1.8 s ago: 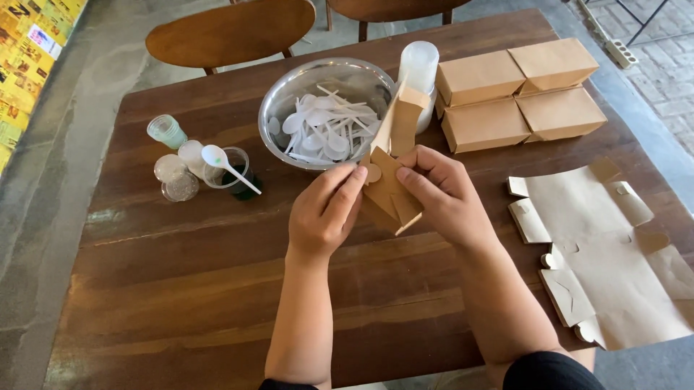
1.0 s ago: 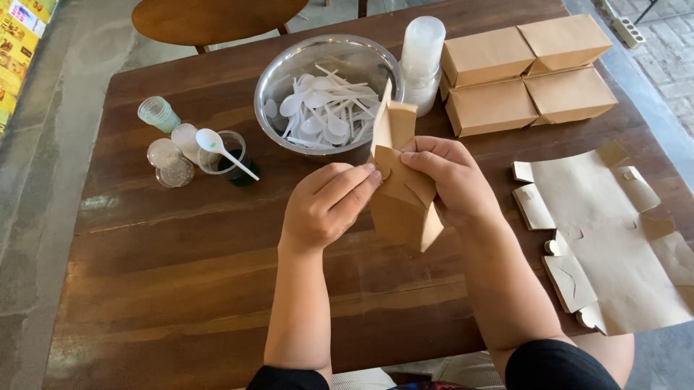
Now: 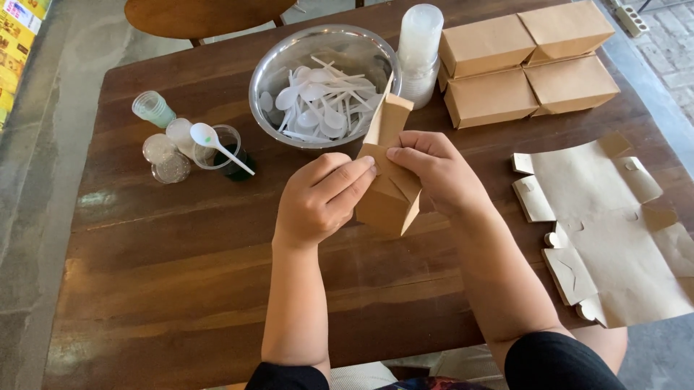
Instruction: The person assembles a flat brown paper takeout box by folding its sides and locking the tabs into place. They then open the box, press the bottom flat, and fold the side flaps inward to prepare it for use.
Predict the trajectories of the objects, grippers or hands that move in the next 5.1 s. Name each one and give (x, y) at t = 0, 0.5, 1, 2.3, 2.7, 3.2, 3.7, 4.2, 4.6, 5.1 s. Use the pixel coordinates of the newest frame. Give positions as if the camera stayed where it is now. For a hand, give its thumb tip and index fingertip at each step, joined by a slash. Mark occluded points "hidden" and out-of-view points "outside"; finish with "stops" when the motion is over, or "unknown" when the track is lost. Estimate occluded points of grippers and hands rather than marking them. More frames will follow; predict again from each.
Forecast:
partly folded brown paper takeout box: (388, 177) (383, 161) (389, 154) (391, 152) (392, 154) (427, 139) (408, 134) (353, 256) (344, 252) (383, 241)
left hand: (356, 169)/(380, 168) (344, 154)/(369, 124) (354, 143)/(376, 109) (359, 154)/(377, 121) (368, 157)/(374, 121) (372, 148)/(392, 143) (355, 142)/(372, 165) (344, 215)/(327, 248) (225, 232)/(213, 212) (397, 312)/(382, 270)
right hand: (389, 159)/(390, 178) (392, 153)/(384, 168) (397, 143)/(387, 156) (405, 149)/(395, 162) (396, 151)/(385, 143) (382, 162)/(375, 150) (354, 202)/(368, 177) (377, 228)/(369, 150) (377, 209)/(364, 207) (442, 259)/(436, 252)

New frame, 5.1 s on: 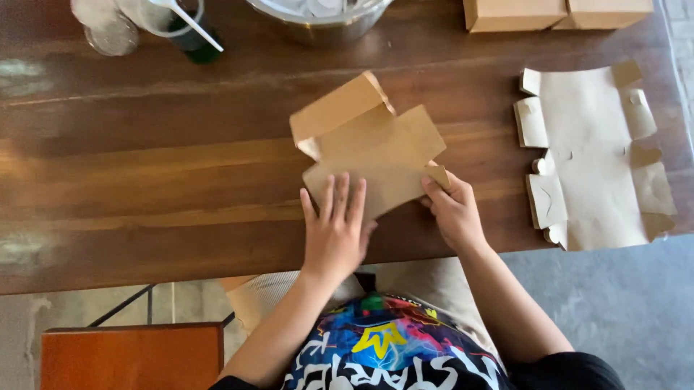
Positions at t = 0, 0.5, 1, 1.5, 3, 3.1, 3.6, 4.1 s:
partly folded brown paper takeout box: (367, 152) (359, 143) stops
left hand: (372, 224)/(364, 181) (345, 219)/(347, 193) (407, 194)/(399, 151) (394, 196)/(396, 151) stops
right hand: (425, 177)/(419, 169) (399, 198)/(399, 161) (392, 216)/(395, 175) (398, 221)/(408, 186) (407, 203)/(405, 172) (407, 227)/(406, 191) (404, 176)/(402, 143) (407, 214)/(408, 178)

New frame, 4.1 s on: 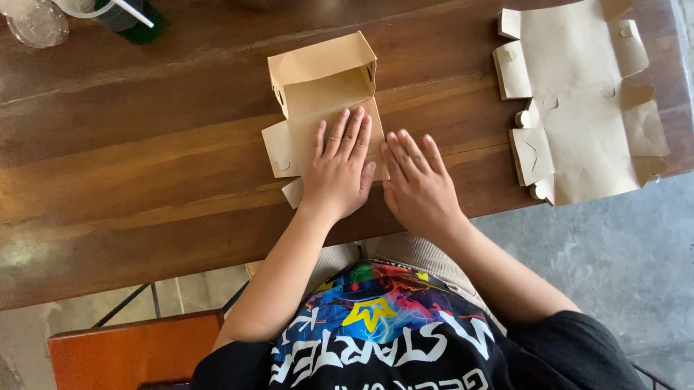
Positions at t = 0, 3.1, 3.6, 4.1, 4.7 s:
partly folded brown paper takeout box: (323, 114) (331, 126) (330, 128) (327, 129) (323, 111)
right hand: (386, 184)/(383, 146) (370, 153)/(369, 122) (372, 152)/(370, 120) (373, 150)/(369, 120) (379, 163)/(370, 123)

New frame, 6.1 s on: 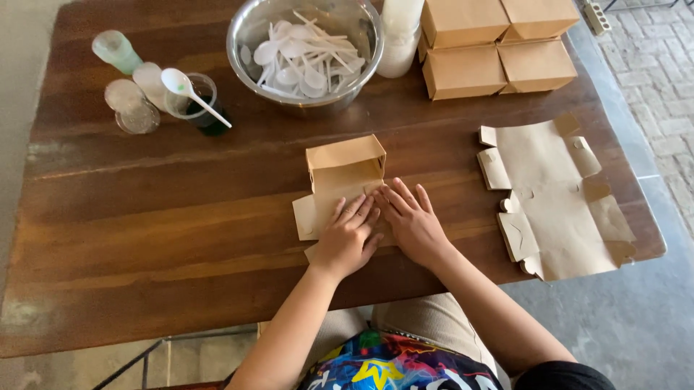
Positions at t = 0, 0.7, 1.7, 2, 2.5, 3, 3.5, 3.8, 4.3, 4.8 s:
right hand: (390, 221)/(376, 195) (394, 238)/(384, 201) (384, 218)/(380, 187) (389, 231)/(386, 200) (379, 214)/(375, 187) (387, 236)/(385, 207) (380, 219)/(380, 189) (390, 243)/(388, 213) (380, 217)/(380, 186) (385, 230)/(384, 199)

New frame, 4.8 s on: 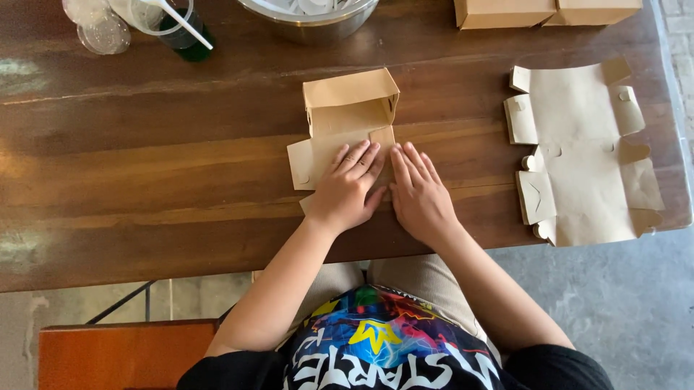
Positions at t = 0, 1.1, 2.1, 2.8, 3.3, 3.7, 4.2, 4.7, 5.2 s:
left hand: (384, 189)/(384, 158) (382, 190)/(383, 160) (383, 190)/(384, 159) (383, 189)/(384, 159) (384, 190)/(383, 159) (383, 190)/(384, 159) (384, 189)/(384, 159) (358, 186)/(355, 157) (302, 206)/(284, 161)
right hand: (392, 185)/(394, 149) (385, 168)/(386, 135) (392, 176)/(393, 143) (388, 165)/(390, 131) (398, 195)/(397, 168) (395, 167)/(391, 138) (404, 199)/(395, 179) (376, 160)/(374, 140) (362, 176)/(366, 139)

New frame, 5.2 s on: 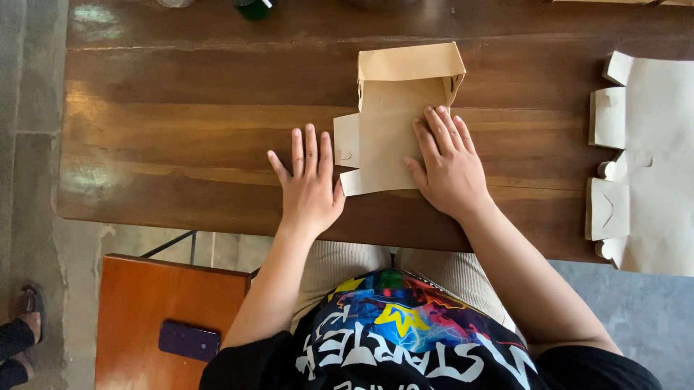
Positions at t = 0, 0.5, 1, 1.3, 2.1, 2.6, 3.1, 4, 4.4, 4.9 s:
left hand: (339, 183)/(326, 135) (354, 177)/(351, 134) (406, 176)/(384, 125) (387, 166)/(356, 118) (378, 201)/(374, 160) (381, 198)/(376, 161) (380, 188)/(374, 161) (366, 184)/(370, 167) (367, 184)/(366, 175) (366, 187)/(364, 179)
right hand: (405, 160)/(416, 121) (406, 161)/(416, 121) (405, 161)/(410, 121) (391, 170)/(386, 127) (375, 183)/(377, 131) (377, 178)/(376, 131) (383, 172)/(376, 131) stops

